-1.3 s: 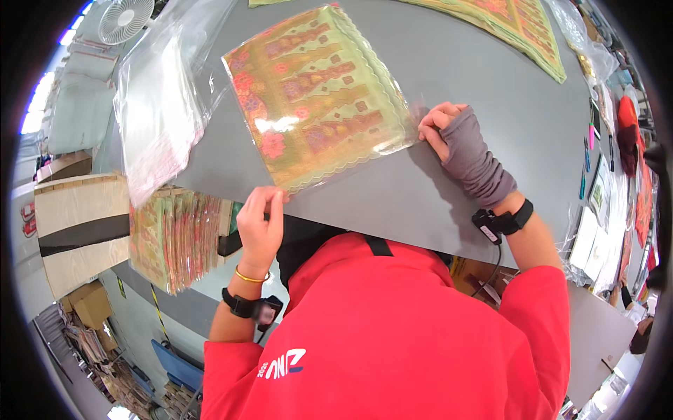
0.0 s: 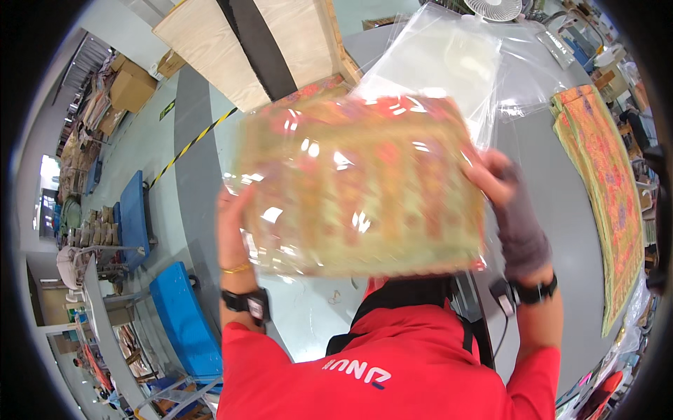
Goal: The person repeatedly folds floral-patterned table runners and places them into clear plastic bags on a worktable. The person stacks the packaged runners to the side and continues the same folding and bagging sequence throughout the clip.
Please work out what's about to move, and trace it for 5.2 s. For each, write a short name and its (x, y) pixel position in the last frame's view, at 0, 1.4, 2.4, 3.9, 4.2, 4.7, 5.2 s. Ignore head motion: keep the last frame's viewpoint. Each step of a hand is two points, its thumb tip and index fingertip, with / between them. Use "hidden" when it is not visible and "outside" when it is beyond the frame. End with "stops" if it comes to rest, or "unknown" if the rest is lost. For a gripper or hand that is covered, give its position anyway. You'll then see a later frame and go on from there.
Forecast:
floral runner sealed in clear bag: (357, 184) (304, 132) stops
orange and green floral runner: (604, 189) (633, 194) (651, 223) (574, 287) (555, 269) (568, 227) (579, 191)
left hand: (248, 187)/(248, 170) (546, 104)/(547, 94) (553, 70)/(547, 71) (475, 91)/(471, 97) (505, 103)/(497, 104) (484, 135)/(472, 124) (462, 147)/(457, 148)
right hand: (468, 172)/(468, 175) (561, 303)/(563, 310) (572, 196)/(589, 188) (549, 414)/(546, 413) (566, 378)/(562, 380) (595, 269)/(604, 263) (521, 125)/(518, 120)

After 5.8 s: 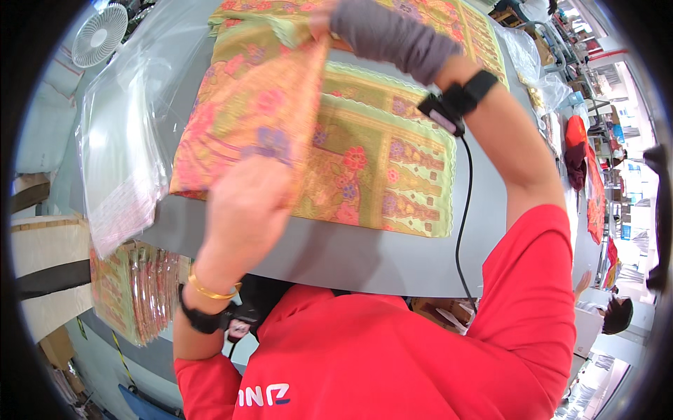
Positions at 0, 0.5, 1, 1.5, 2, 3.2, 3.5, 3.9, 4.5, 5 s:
orange and green floral runner: (310, 147) (331, 148) (306, 157) (251, 144) (265, 174) (340, 195) (336, 197) (347, 199) (348, 199) (412, 223)
clear plastic bag: hidden hidden hidden hidden hidden hidden hidden (106, 169) (118, 152) (245, 160)
left hand: (276, 196)/(276, 195) (391, 232)/(388, 225) (222, 197)/(203, 197) (148, 180)/(136, 179) (275, 268)/(261, 249) (296, 180)/(298, 150) (286, 239)/(279, 223) (181, 203)/(180, 202) (117, 198)/(118, 199) (305, 164)/(291, 165)
right hand: (326, 41)/(314, 36) (413, 107)/(409, 102) (257, 68)/(250, 52) (284, 31)/(277, 23) (360, 155)/(353, 144) (407, 197)/(411, 158) (332, 191)/(317, 145) (315, 197)/(303, 186) (317, 189)/(310, 181) (385, 190)/(384, 182)

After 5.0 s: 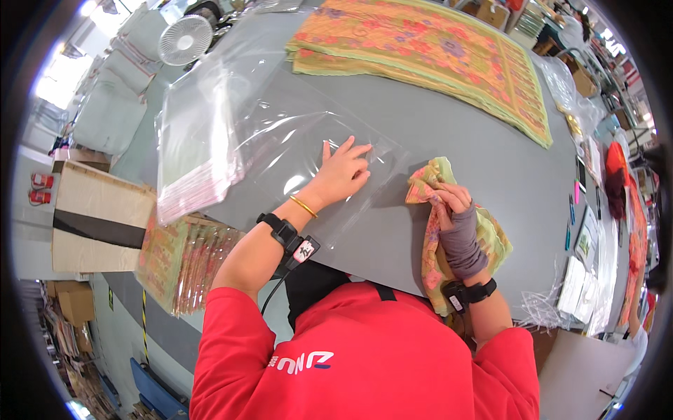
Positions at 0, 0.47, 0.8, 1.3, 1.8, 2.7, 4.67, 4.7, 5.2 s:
orange and green floral runner: (454, 231) (435, 242) (406, 200) (384, 185) (379, 173) (361, 183) (369, 146) stops
clear plastic bag: (316, 163) (365, 161) (359, 160) (351, 156) (357, 157) (354, 180) (380, 169) (382, 170) (387, 171)
left hand: (366, 176)/(354, 176) (414, 195)/(406, 184) (398, 278)/(403, 236) (392, 296)/(418, 261) (385, 285)/(404, 241) (386, 293)/(425, 285) (378, 215)/(394, 180) (378, 218)/(395, 183) (382, 212)/(398, 177)
right hand: (432, 200)/(431, 192) (383, 217)/(382, 202) (364, 185)/(361, 163) (343, 179)/(351, 151) (310, 156)/(311, 130) (323, 160)/(333, 120) (418, 238)/(440, 202) (423, 245)/(442, 211) (392, 273)/(391, 270)

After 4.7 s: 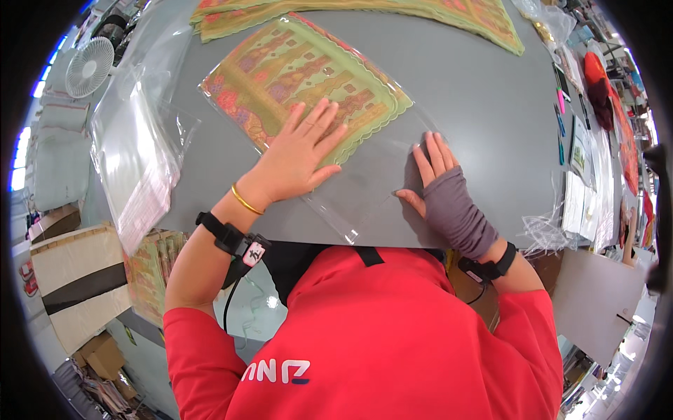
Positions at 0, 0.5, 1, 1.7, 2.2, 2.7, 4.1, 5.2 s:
orange and green floral runner: (305, 92) (302, 90) (299, 107) (287, 124) (283, 125) (285, 143) (163, 267) (141, 289)
orange and green floral runner: (394, 4) (394, 4) (394, 4) (394, 4) (394, 4) (394, 4) (394, 4) outside
clear plastic bag: (321, 115) (323, 112) (312, 126) (291, 129) (284, 127) (287, 145) (163, 267) (141, 289)
thin adhesive backing strip: hidden (408, 168) (543, 231) hidden hidden hidden hidden hidden
left hand: (338, 169)/(346, 124) (341, 161)/(348, 116) (315, 200)/(327, 151) (268, 228)/(267, 228) (267, 227)/(265, 227) (314, 247)/(311, 235) (152, 312)/(152, 317) (202, 11)/(200, 17)
right hand: (398, 186)/(411, 143) (371, 228)/(367, 226) (554, 234)/(554, 226) (408, 142)/(404, 142) (390, 141)/(389, 134) (385, 161)/(354, 145) (201, 175)/(205, 165) (426, 88)/(430, 84)

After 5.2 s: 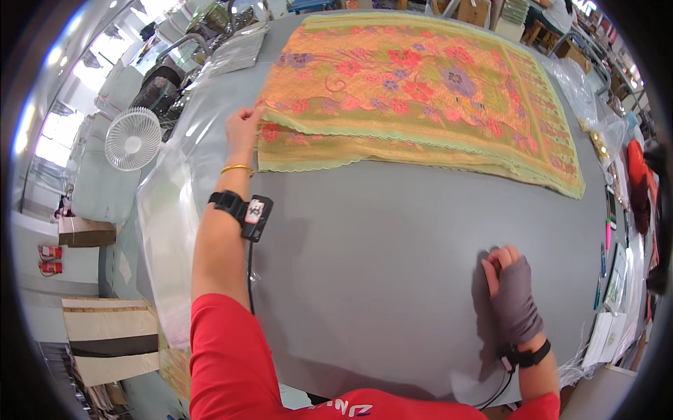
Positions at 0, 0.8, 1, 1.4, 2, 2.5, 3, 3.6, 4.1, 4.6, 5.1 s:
orange and green floral runner: (415, 89) (546, 164) (564, 234) (538, 389) (418, 265) (410, 259) (396, 285) (350, 307) (289, 333) (400, 280) (380, 321)
left hand: (260, 109)/(258, 114) (220, 168)/(227, 162) (258, 201)/(264, 192) (164, 301)/(169, 288) (205, 185)/(209, 184) (263, 228)/(252, 200) (257, 313)/(241, 304) (260, 324)/(249, 329) (142, 312)/(141, 325) (457, 377)/(449, 373) (294, 338)/(278, 337)
right hand: (488, 263)/(492, 260) (572, 199)/(575, 199) (574, 240)/(575, 238) (554, 386)/(559, 379) (588, 259)/(585, 257) (567, 263)/(578, 242) (544, 270)/(548, 252) (279, 203)/(283, 192) (229, 156)/(234, 149) (468, 227)/(459, 228) (328, 188)/(318, 174)

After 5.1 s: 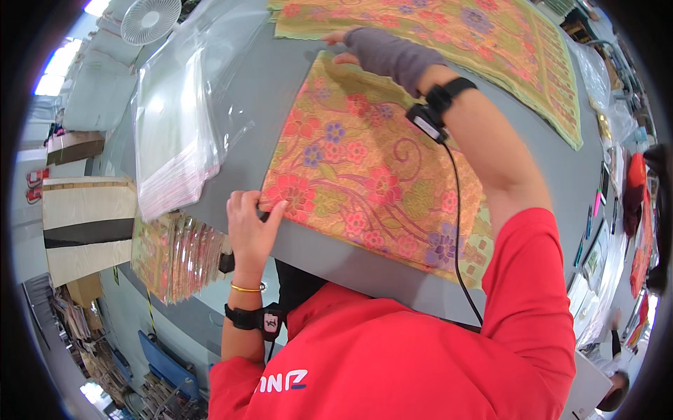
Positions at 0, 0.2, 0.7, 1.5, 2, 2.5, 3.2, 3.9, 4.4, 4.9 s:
orange and green floral runner: (373, 168) (358, 168) (329, 184) (377, 260) (390, 205) (396, 202) (392, 215) (436, 257) (372, 155) (348, 159)
clear plastic bag: hidden hidden hidden hidden (175, 129) (175, 129) (188, 116) (334, 151) (340, 147) (346, 161)
left hand: (275, 201)/(259, 198) (252, 189)/(244, 190) (275, 260)/(269, 266) (246, 199)/(262, 181) (353, 172)/(358, 144) (342, 223)/(332, 217) (166, 132)/(167, 129) (385, 205)/(395, 181) (391, 304)/(415, 278) (393, 309)/(423, 307)
right hand: (339, 58)/(332, 46) (323, 67)/(318, 61) (433, 115)/(422, 105) (496, 253)/(490, 247) (445, 221)/(447, 181) (353, 233)/(334, 193) (370, 203)/(355, 193) (386, 232)/(378, 217) (323, 141)/(321, 114) (313, 158)/(318, 118)

